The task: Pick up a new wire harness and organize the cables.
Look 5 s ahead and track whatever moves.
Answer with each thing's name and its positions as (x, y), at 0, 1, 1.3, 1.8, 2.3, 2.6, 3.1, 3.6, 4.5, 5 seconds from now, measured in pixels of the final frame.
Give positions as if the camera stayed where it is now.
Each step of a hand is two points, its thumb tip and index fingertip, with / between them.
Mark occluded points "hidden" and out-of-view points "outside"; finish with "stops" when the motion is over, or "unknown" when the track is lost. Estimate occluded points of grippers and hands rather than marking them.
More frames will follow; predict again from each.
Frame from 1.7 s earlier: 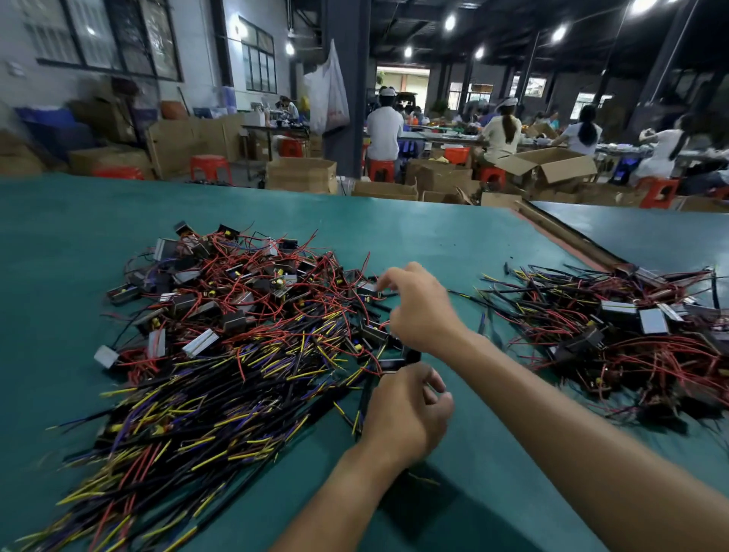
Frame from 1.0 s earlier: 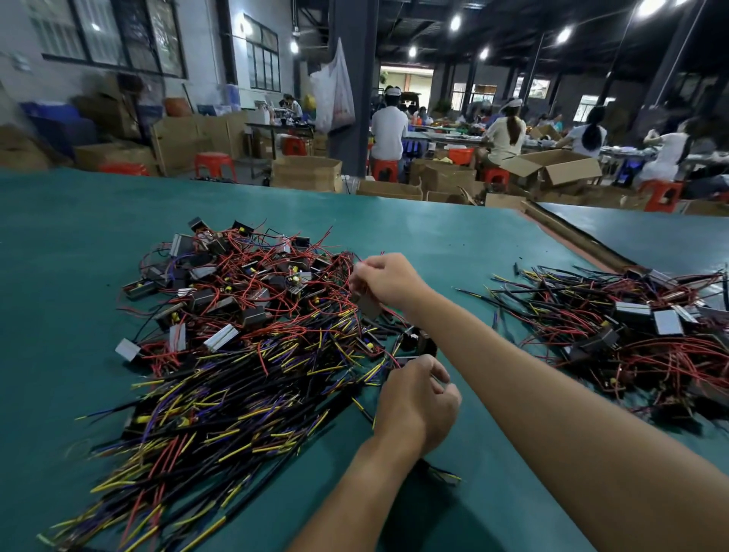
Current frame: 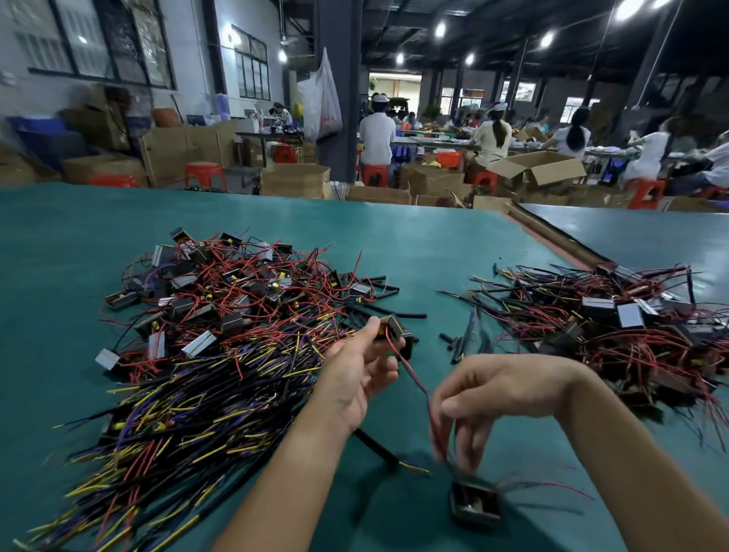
wire harness with two black modules and red leads: (447, 450) (457, 474) (457, 473) (453, 470) (456, 473) (454, 463) (452, 455) (455, 426) (452, 427) (454, 437)
left hand: (380, 318)/(394, 329) (440, 373)/(431, 363) (437, 372)/(438, 371) (429, 368)/(432, 369) (442, 371)/(459, 378) (441, 373)/(458, 376) (442, 377)/(456, 384) (420, 352)/(417, 338) (408, 332)/(413, 335) (445, 360)/(439, 353)
right hand: (435, 410)/(437, 441) (437, 370)/(438, 395) (435, 371)/(443, 401) (428, 382)/(439, 391) (442, 377)/(432, 370) (441, 370)/(437, 366) (441, 365)/(441, 352) (464, 359)/(463, 352) (466, 355)/(465, 356) (468, 366)/(459, 359)

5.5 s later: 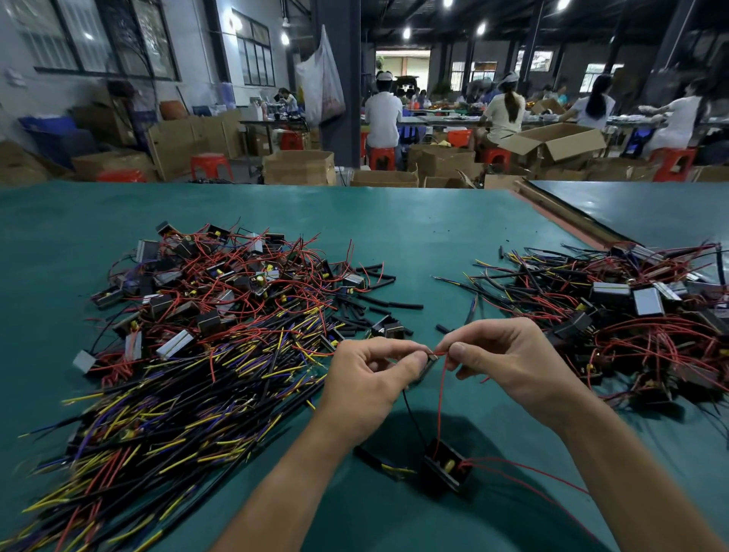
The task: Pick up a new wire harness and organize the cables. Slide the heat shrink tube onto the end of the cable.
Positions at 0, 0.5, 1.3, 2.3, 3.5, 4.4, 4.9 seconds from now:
wire harness with two black modules and red leads: (441, 446) (433, 443) (434, 446) (389, 433) (390, 428) (387, 429) (390, 418)
left hand: (422, 355)/(430, 352) (420, 347)/(436, 351) (446, 366)/(448, 370) (393, 338)/(397, 354) (402, 341)/(408, 343) (404, 354)/(398, 341) (401, 388)/(387, 357)
right hand: (449, 347)/(441, 351) (441, 357)/(442, 368) (442, 354)/(445, 366) (358, 311)/(352, 310) (417, 321)/(418, 319) (412, 326)/(415, 326) (411, 338)/(416, 337)

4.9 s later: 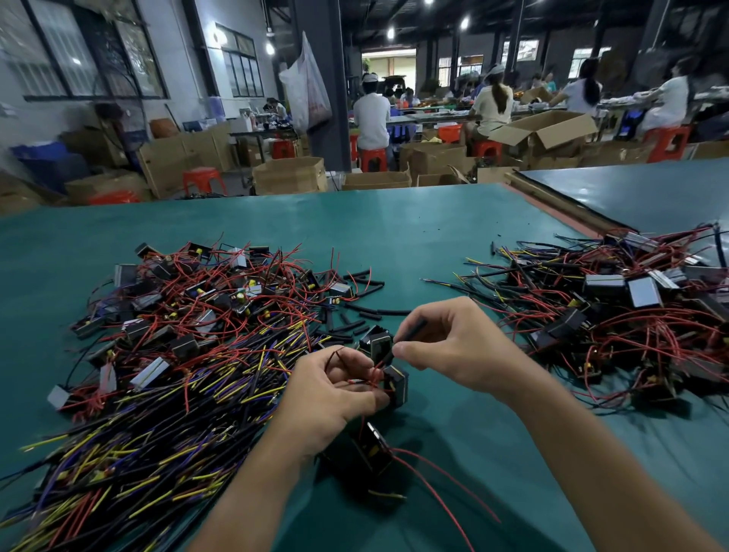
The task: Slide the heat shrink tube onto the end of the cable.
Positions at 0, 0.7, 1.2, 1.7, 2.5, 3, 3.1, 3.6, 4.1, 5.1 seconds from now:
wire harness with two black modules and red leads: (376, 438) (384, 432) (380, 438) (386, 436) (394, 429) (392, 431) (392, 429) (392, 432) (393, 447) (381, 456)
black heat shrink tube: (408, 336) (411, 353) (395, 372) (395, 360) (396, 370) (397, 370) (397, 370) (403, 372) (414, 383) (405, 394)
left hand: (385, 404)/(370, 372) (375, 415)/(380, 375) (376, 423)/(385, 386) (398, 381)/(397, 378) (400, 393)/(396, 386) (399, 392)/(397, 389) (401, 392)/(397, 393) (407, 394)/(403, 392) (414, 407)/(407, 403) (404, 420)/(395, 408)
right hand: (392, 351)/(396, 351) (388, 367)/(399, 373) (377, 391)/(386, 387) (393, 347)/(397, 356) (405, 344)/(399, 347) (407, 337)/(402, 344) (408, 337)/(405, 346) (414, 334)/(421, 347) (413, 309)/(400, 314) (348, 341)/(352, 341)

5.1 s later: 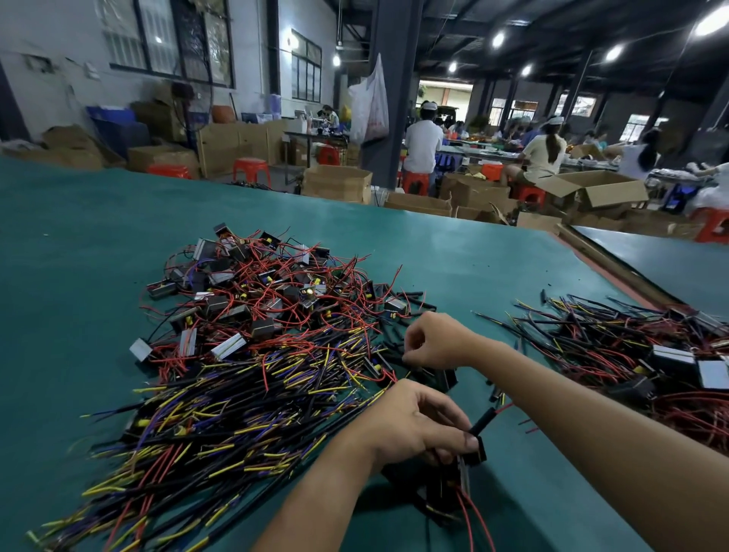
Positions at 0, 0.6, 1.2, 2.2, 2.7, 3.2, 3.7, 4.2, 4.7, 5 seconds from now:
wire harness with two black modules and red leads: (452, 476) (475, 481) (493, 488) (461, 469) (460, 474) (460, 479) (451, 470) (455, 473) stops
black heat shrink tube: (483, 422) (534, 476) (558, 504) (514, 454) (514, 469) (508, 510) (491, 472) (503, 504) (504, 510) (505, 509)
black heat shrink tube: (401, 360) (502, 360) (506, 369) (505, 366) (513, 406) (553, 464) (543, 442) (521, 386) (535, 365) (526, 365)
left hand: (478, 446)/(472, 433) (488, 428)/(488, 430) (514, 469)/(529, 446) (465, 373)/(479, 405) (468, 380)/(483, 397) (472, 396)/(492, 418) (452, 370)/(469, 396) (456, 380)/(474, 396) (461, 386)/(483, 399) (464, 387)/(483, 402)
right hand: (407, 357)/(411, 358) (518, 349)/(511, 351) (524, 361)/(517, 367) (526, 356)/(515, 349) (494, 369)/(494, 377) (487, 379)/(496, 394) (529, 438)/(539, 433) (509, 378)/(502, 371) (516, 367)/(503, 367) (507, 370)/(494, 367)

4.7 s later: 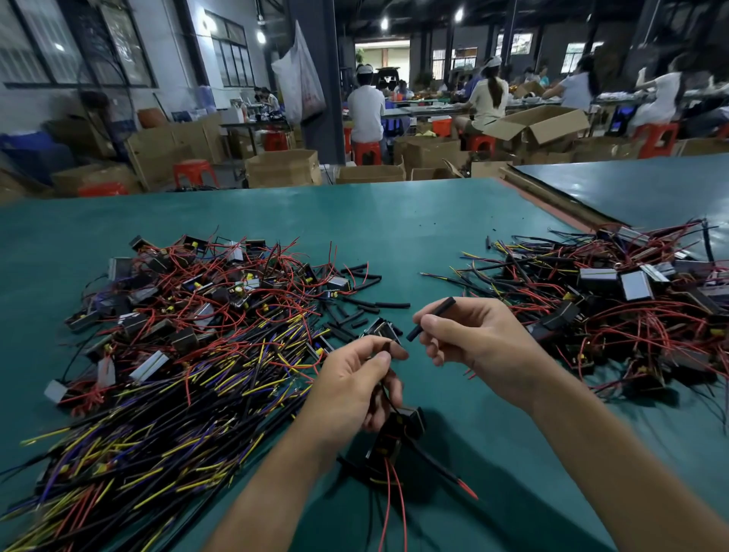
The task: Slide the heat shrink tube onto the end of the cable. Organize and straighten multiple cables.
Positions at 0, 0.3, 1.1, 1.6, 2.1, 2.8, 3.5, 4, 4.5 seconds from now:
wire harness with two black modules and red leads: (391, 440) (391, 440) (395, 442) (398, 444) (399, 434) (400, 436) (397, 433) (392, 447) (387, 461)
black heat shrink tube: (436, 466) (436, 465) (440, 473) (444, 490) (455, 452) (452, 457) (438, 452) (422, 407) (408, 367)
black heat shrink tube: (431, 319) (424, 321) (422, 327) (424, 341) (424, 344) (409, 362) (398, 374) (390, 374) (381, 374)
left hand: (384, 354)/(405, 361) (387, 354)/(405, 365) (404, 364)/(426, 380) (422, 388)/(418, 370) (406, 394)/(404, 376) (422, 383)/(414, 388) (417, 391)/(404, 396) unknown
right hand: (425, 323)/(415, 326) (419, 328)/(409, 328) (414, 331)/(408, 336) (415, 349)/(409, 356) (416, 354)/(411, 359) (409, 347)/(408, 361) (431, 307)/(402, 304) (208, 409)/(212, 401) (358, 243)/(349, 209)

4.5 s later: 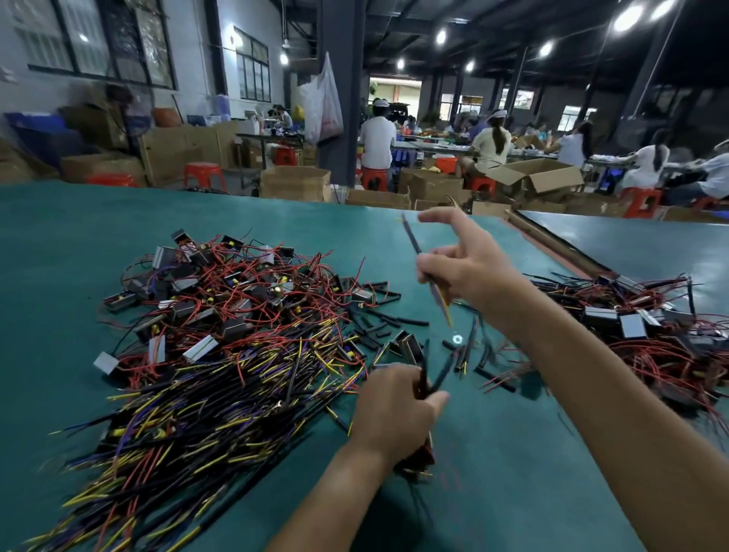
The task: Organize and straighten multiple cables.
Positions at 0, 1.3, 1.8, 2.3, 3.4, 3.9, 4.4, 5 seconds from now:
wire harness with two black modules and red leads: (419, 455) (417, 421) (416, 433) (414, 430) stops
black heat shrink tube: (424, 376) (408, 358) (411, 369) (413, 363) (406, 363) (406, 361) (413, 366) (400, 359)
black cable with yellow and purple wires: (426, 269) (474, 329) (458, 331) (453, 349) (480, 308) (482, 315) (480, 330) (487, 322)
left hand: (448, 390)/(422, 405) (436, 358)/(434, 362) (442, 375)/(440, 384) (440, 367)/(442, 386) (438, 373)/(440, 376) (435, 364)/(439, 373) (446, 376)/(448, 382) (434, 365)/(430, 352)
right hand: (418, 260)/(413, 231) (470, 311)/(459, 326) (452, 331)/(447, 322) (457, 347)/(452, 330) (444, 348)/(447, 345) (447, 354)/(444, 344) (480, 317)/(490, 295) (487, 316)/(472, 321)

